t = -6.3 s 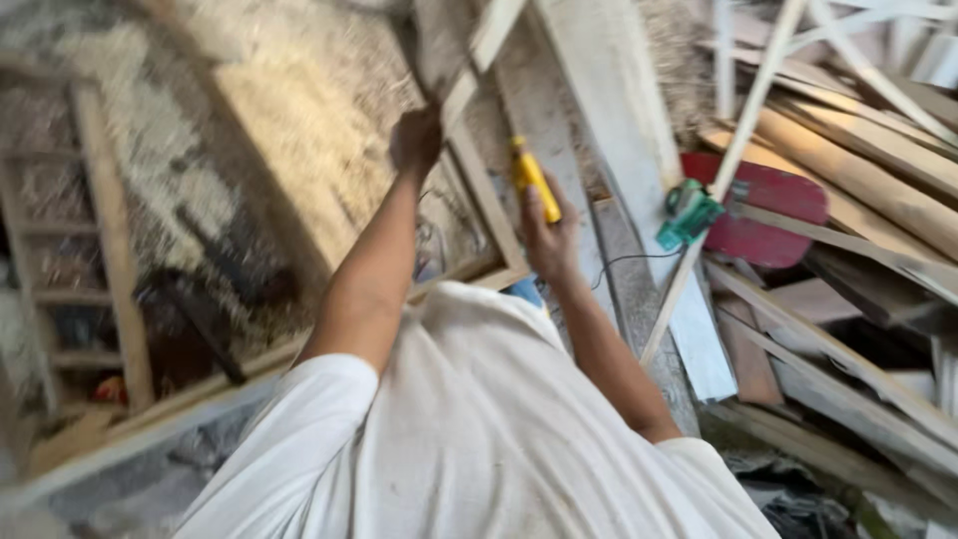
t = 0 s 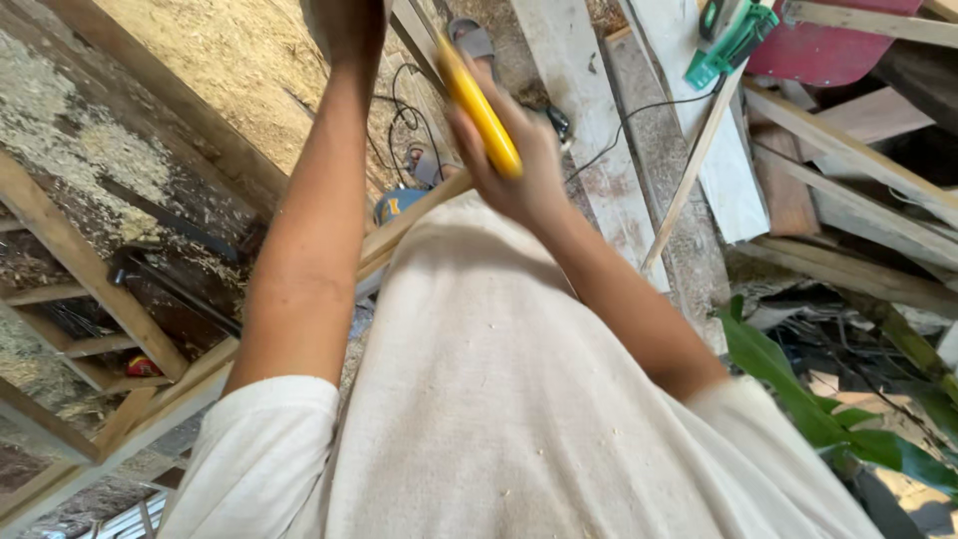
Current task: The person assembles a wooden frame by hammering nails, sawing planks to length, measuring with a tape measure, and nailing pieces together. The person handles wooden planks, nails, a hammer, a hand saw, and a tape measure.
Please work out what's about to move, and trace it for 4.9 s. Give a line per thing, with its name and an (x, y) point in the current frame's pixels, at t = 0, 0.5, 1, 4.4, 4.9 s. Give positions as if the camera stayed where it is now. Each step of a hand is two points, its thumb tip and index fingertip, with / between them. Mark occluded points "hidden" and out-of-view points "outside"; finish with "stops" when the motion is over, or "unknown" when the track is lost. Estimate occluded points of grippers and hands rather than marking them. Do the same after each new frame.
hand saw with yellow handle: (454, 67) (436, 36) (431, 33) (460, 75) (457, 68)
right hand: (457, 116)/(463, 64) (445, 89)/(454, 52) (445, 91)/(455, 51) (445, 162)/(456, 93) (457, 168)/(470, 107)

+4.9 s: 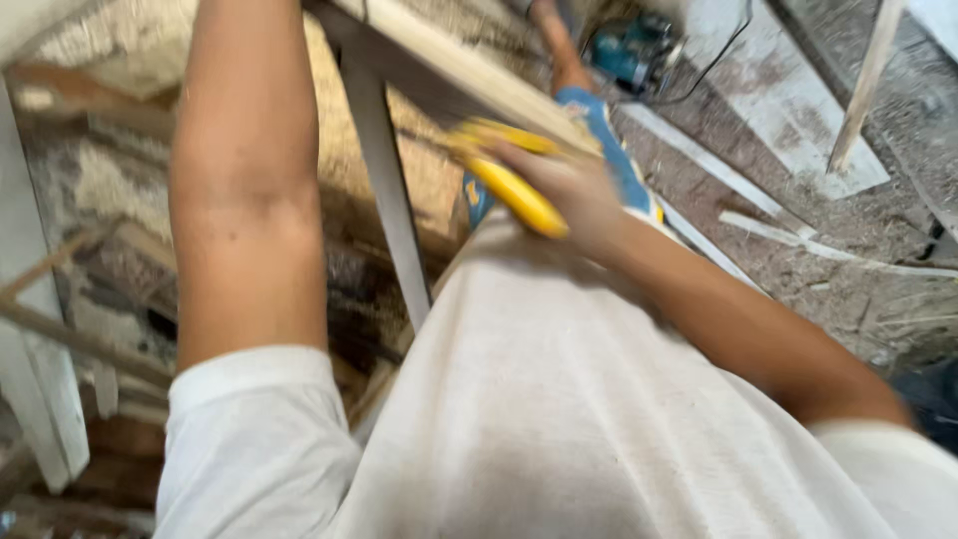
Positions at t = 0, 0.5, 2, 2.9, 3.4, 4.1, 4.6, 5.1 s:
hand saw with yellow handle: (446, 108) (626, 143) (301, 136) (399, 179) stops
long narrow wooden strip: hidden hidden (331, 354) (409, 340) (435, 349) (430, 372) (373, 467) (445, 494)
right hand: (491, 198)/(483, 129) (622, 183)/(627, 134) (448, 189)/(373, 149) unknown

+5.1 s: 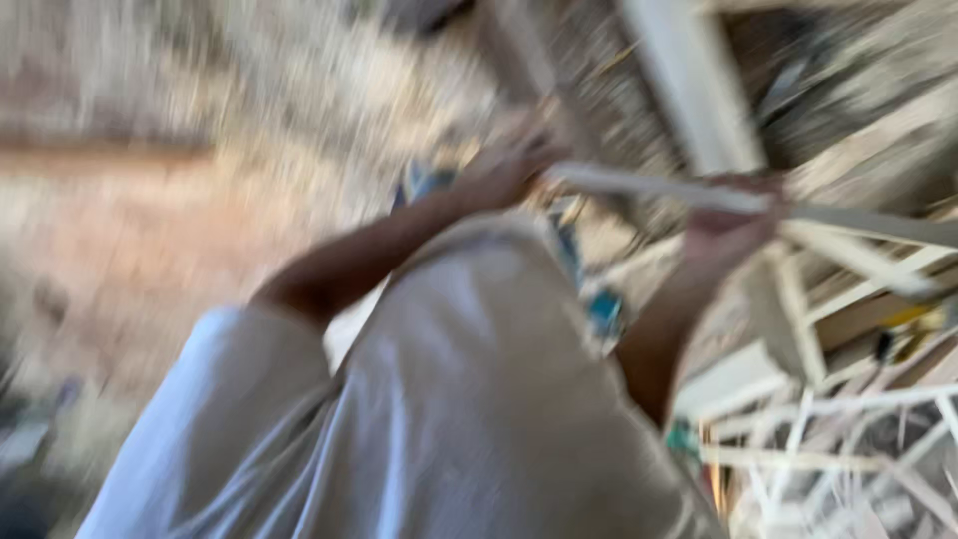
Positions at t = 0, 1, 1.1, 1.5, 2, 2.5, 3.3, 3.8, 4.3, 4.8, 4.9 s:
long narrow wooden strip: (793, 213) outside outside outside outside outside outside outside outside outside outside
right hand: (798, 195)/(784, 193) (681, 184)/(697, 190) (689, 189)/(704, 197) (758, 186)/(775, 189) outside outside outside (877, 25)/(831, 37) outside outside outside

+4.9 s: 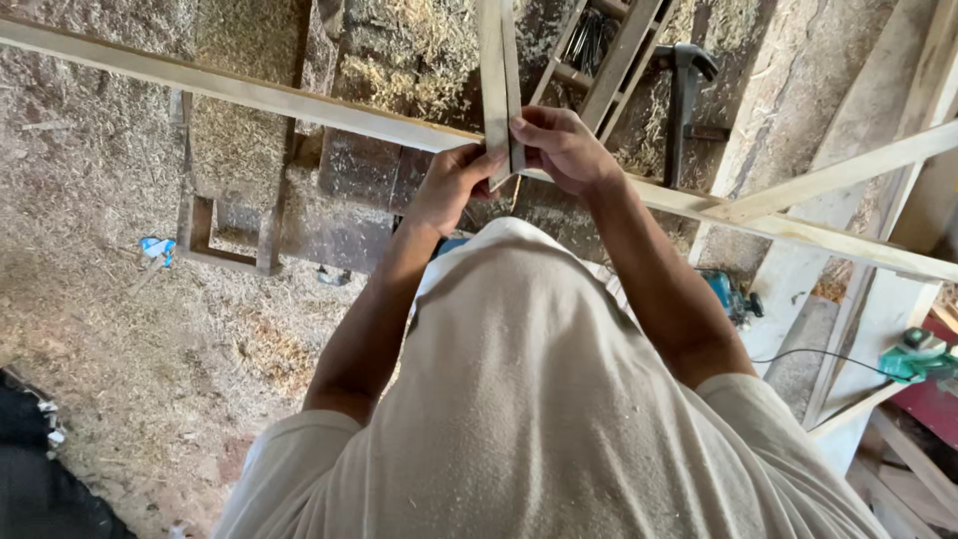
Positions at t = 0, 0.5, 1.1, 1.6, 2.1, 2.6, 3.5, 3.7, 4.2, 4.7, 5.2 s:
long narrow wooden strip: (498, 63) outside (304, 53) (402, 126) (376, 21) outside (392, 98) (392, 89) (403, 49) outside outside
black claw hammer: (680, 105) (680, 105) (680, 105) (680, 105) (680, 105) (680, 105) (680, 105) (680, 105) (680, 105) (690, 98) (701, 92)
left hand: (494, 156)/(502, 166) (506, 136)/(504, 140) (418, 69)/(399, 15) (419, 187)/(390, 179) (397, 39)/(363, 34) outside (328, 76)/(321, 97) (361, 158)/(336, 154) (400, 158)/(363, 127) (515, 37)/(507, 26) outside
right hand: (508, 126)/(493, 133) (555, 112)/(543, 101) (758, 184)/(763, 150) (629, 151)/(628, 157) (622, 125)/(625, 154) (632, 122)/(631, 152) (615, 141)/(618, 167) (615, 147)/(617, 171) (648, 133)/(655, 137) (670, 153)/(698, 138) (673, 147)/(696, 140)

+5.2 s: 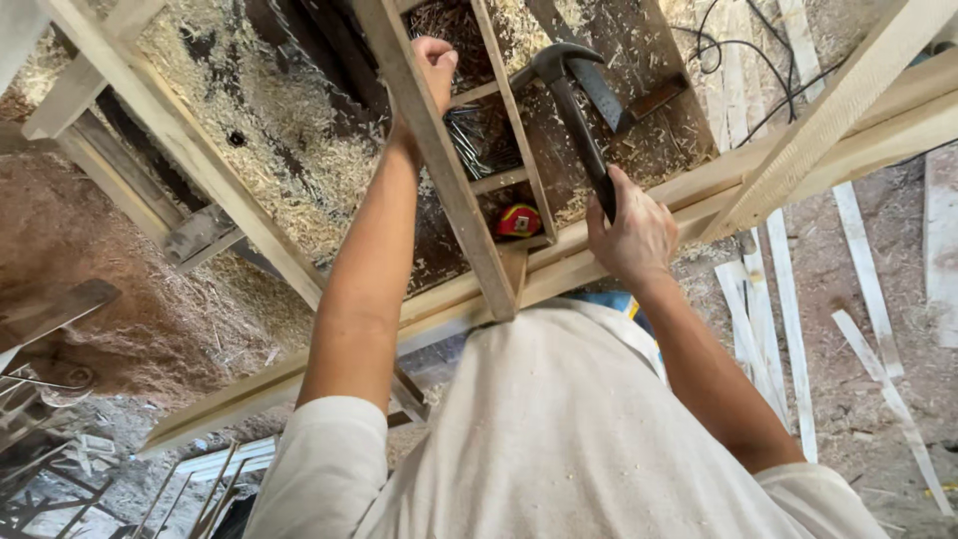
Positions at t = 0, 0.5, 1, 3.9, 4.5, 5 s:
long narrow wooden strip: (187, 157) (187, 157) (187, 157) (187, 157) (187, 157) (157, 150)
black claw hammer: (576, 120) (576, 122) (578, 121) outside outside outside
left hand: (449, 53)/(448, 55) (447, 77)/(442, 82) (437, 57)/(442, 63) unknown
right hand: (595, 198)/(615, 167) (593, 199)/(611, 168) (595, 203)/(614, 171) outside outside outside

